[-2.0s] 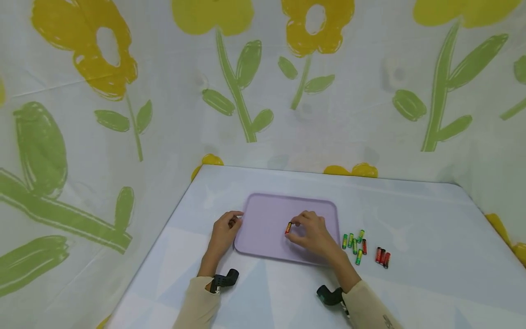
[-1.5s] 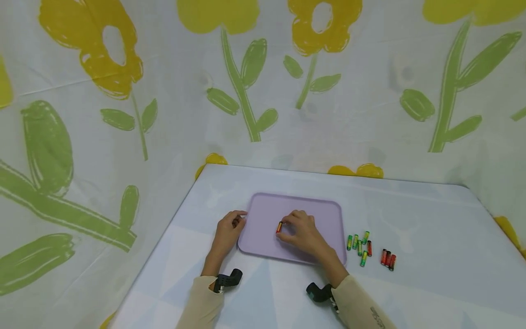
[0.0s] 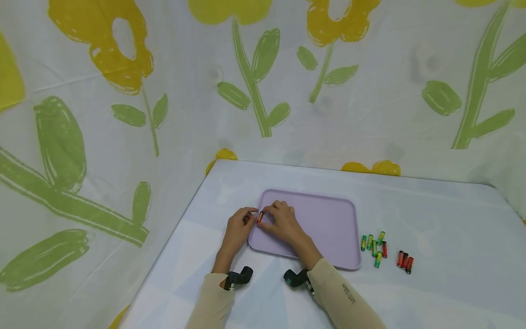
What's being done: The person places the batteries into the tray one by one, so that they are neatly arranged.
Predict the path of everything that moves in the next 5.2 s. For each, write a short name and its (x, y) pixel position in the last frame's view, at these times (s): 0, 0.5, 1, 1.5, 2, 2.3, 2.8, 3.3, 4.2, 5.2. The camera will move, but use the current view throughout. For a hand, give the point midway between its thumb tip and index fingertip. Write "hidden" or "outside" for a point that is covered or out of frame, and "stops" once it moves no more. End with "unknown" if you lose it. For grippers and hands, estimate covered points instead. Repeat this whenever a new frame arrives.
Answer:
red and black battery: (409, 264) (409, 264) (409, 264) (409, 264) (409, 264) (409, 264) (409, 264) (409, 264) (411, 261) (379, 244)
right hand: (259, 220) (258, 218) (262, 220) (282, 221) (314, 237) (343, 244) (377, 244) (404, 252) (412, 267) (378, 247)

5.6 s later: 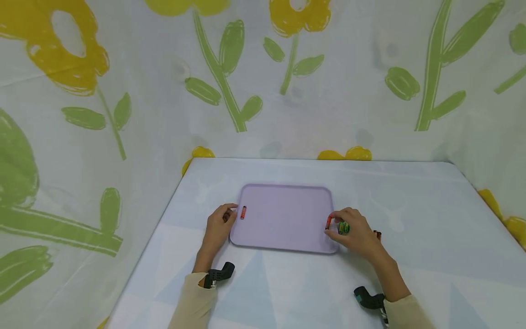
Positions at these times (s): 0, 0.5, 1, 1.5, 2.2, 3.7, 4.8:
red and black battery: (328, 223) (312, 221) (289, 217) (277, 215) (260, 213) (243, 211) (243, 213)
right hand: (327, 228) (311, 226) (287, 223) (275, 221) (258, 218) (241, 214) (271, 214)

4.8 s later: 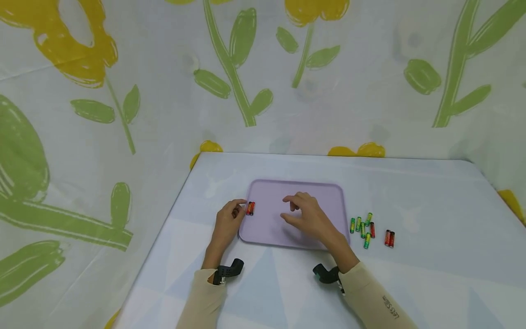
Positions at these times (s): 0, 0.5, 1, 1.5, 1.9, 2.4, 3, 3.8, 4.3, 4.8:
red and black battery: (392, 239) (392, 239) (392, 239) hidden hidden hidden (395, 241) (369, 227) (343, 221) (325, 219)
right hand: (282, 211) (312, 219) (340, 226) (369, 226) (380, 228) (387, 232) (391, 244) (367, 230) (341, 225) (322, 223)

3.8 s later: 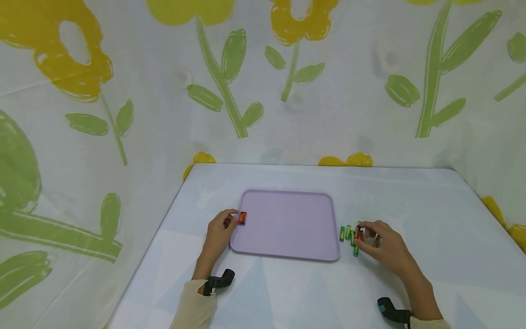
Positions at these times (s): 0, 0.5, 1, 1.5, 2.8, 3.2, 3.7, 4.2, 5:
red and black battery: (358, 232) (332, 227) (314, 225) (294, 223) (260, 220) (254, 219) (250, 217) stops
right hand: (356, 236) (331, 231) (312, 230) (292, 227) (258, 225) (252, 223) (247, 221) (245, 220) (280, 220)

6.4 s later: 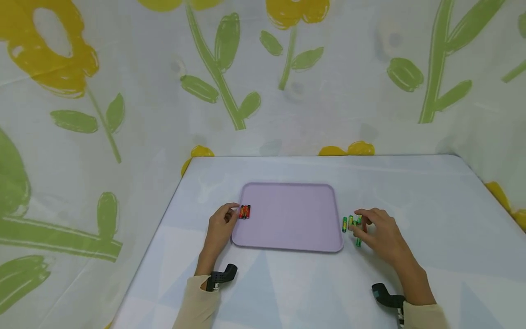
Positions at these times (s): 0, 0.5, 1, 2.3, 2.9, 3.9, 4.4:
red and black battery: (379, 235) (379, 235) (379, 235) (373, 227) (339, 222) (295, 217) (279, 215)
right hand: (354, 223) (371, 226) (378, 232) (371, 232) (338, 226) (293, 221) (276, 220)

